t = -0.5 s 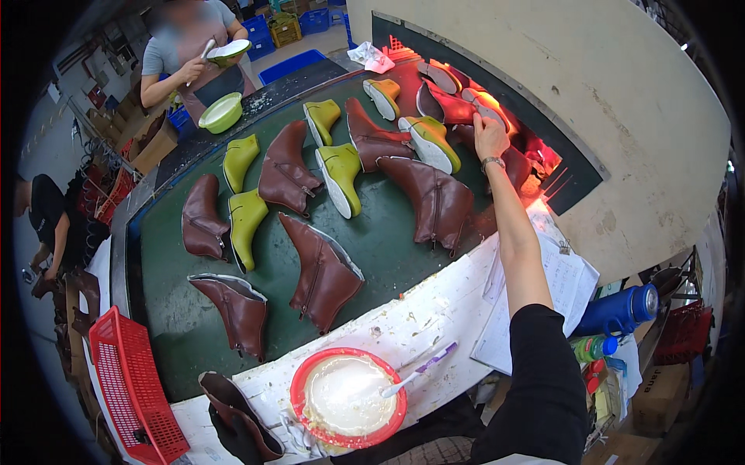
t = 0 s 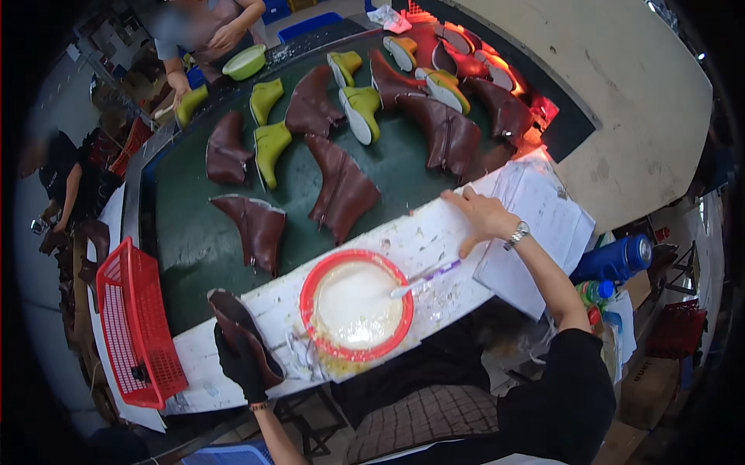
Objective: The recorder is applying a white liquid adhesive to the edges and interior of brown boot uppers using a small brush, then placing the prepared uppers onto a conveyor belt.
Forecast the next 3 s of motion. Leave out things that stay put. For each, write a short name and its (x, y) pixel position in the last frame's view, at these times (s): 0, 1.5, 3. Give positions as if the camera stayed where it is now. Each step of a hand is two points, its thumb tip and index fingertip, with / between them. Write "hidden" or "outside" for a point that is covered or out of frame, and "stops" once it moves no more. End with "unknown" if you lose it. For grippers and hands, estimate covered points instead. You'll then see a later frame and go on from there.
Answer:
brown boot upper: (247, 337) (239, 351) (295, 369)
small white and purple glue brush: (426, 278) (423, 266) (362, 331)
left hand: (240, 337)/(219, 327) (236, 343)/(211, 326) (273, 360)/(262, 341)
right hand: (464, 246)/(448, 194) (435, 260)/(427, 257) (378, 327)/(369, 321)

